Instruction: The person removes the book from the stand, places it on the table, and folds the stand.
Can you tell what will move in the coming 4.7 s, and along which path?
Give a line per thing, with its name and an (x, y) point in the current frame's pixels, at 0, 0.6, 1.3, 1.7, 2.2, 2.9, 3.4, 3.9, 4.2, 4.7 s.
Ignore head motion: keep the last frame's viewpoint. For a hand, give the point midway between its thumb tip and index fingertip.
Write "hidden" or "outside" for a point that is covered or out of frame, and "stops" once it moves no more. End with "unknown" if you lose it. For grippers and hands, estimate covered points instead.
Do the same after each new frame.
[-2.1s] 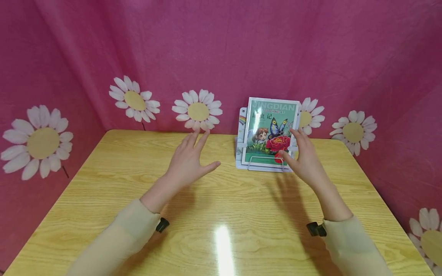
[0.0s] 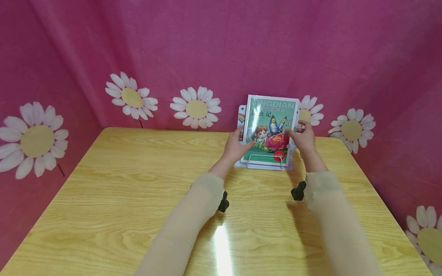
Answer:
green illustrated book: (270, 130) (270, 131) (270, 131) (270, 128) (271, 123) (276, 108) (274, 102) (275, 100) (277, 98) (272, 102)
left hand: (250, 133) (250, 134) (249, 134) (249, 134) (249, 130) (250, 120) (247, 114) (245, 110) (243, 107) (236, 108)
right hand: (293, 125) (291, 127) (292, 128) (292, 126) (294, 121) (299, 108) (299, 102) (302, 100) (304, 99) (301, 104)

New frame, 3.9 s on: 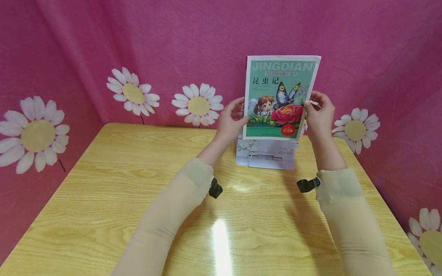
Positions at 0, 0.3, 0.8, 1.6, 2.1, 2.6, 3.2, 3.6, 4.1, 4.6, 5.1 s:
green illustrated book: (279, 98) (281, 96) (276, 100) (259, 120) (237, 140) (219, 155) (204, 166) (193, 169) (185, 168) (181, 168) (179, 167)
left hand: (248, 108) (246, 105) (239, 106) (221, 125) (203, 143) (189, 157) (177, 168) (169, 169) (163, 167) (161, 166) (160, 164)
right hand: (306, 99) (308, 98) (306, 103) (292, 121) (272, 137) (253, 149) (234, 158) (224, 162) (215, 164) (211, 164) (207, 163)

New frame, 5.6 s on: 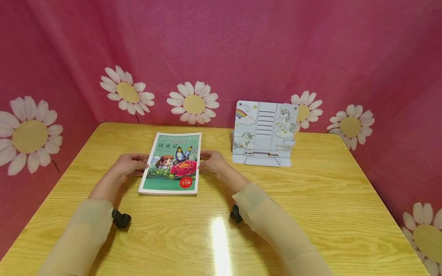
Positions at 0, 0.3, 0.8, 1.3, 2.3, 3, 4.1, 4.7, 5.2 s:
left hand: (156, 159) (156, 159) (156, 160) (155, 160) (170, 150) (195, 146) (232, 144) (236, 145) (236, 141)
right hand: (202, 160) (201, 160) (201, 160) (203, 156) (230, 148) (261, 137) (290, 134) stops

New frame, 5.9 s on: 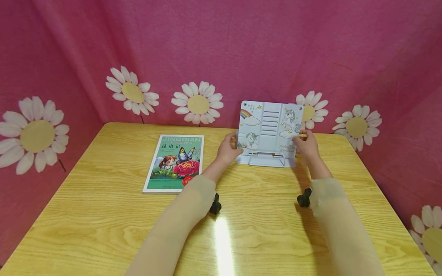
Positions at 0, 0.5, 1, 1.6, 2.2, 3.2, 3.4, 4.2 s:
pale blue unicorn book stand: (269, 133) (270, 133) (269, 133) (268, 135) (266, 138) (263, 143) (262, 145) (260, 149)
left hand: (241, 140) (242, 140) (242, 141) (241, 142) (239, 145) (235, 152) (235, 154) (234, 162)
right hand: (296, 135) (296, 135) (296, 135) (295, 137) (294, 139) (291, 142) (290, 143) (287, 143)

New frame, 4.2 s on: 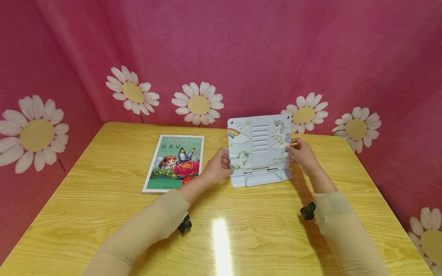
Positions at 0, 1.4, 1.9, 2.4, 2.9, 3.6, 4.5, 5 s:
pale blue unicorn book stand: (260, 150) (258, 154) (256, 154) (255, 156) stops
right hand: (287, 144) (283, 144) (281, 143) (280, 142) (279, 142) (275, 141) (272, 140) (270, 139)

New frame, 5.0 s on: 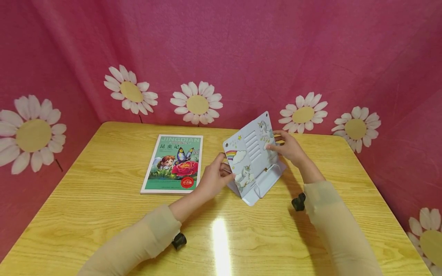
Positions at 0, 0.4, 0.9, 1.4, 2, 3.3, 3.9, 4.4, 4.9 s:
pale blue unicorn book stand: (253, 158) (252, 158) (251, 159) (249, 159) (249, 159) (247, 159) (245, 159) stops
left hand: (237, 167) (237, 169) (239, 172) (239, 174) (234, 155) (235, 152) (236, 154) stops
right hand: (269, 139) (267, 138) (264, 137) (261, 137) (259, 146) (250, 156) stops

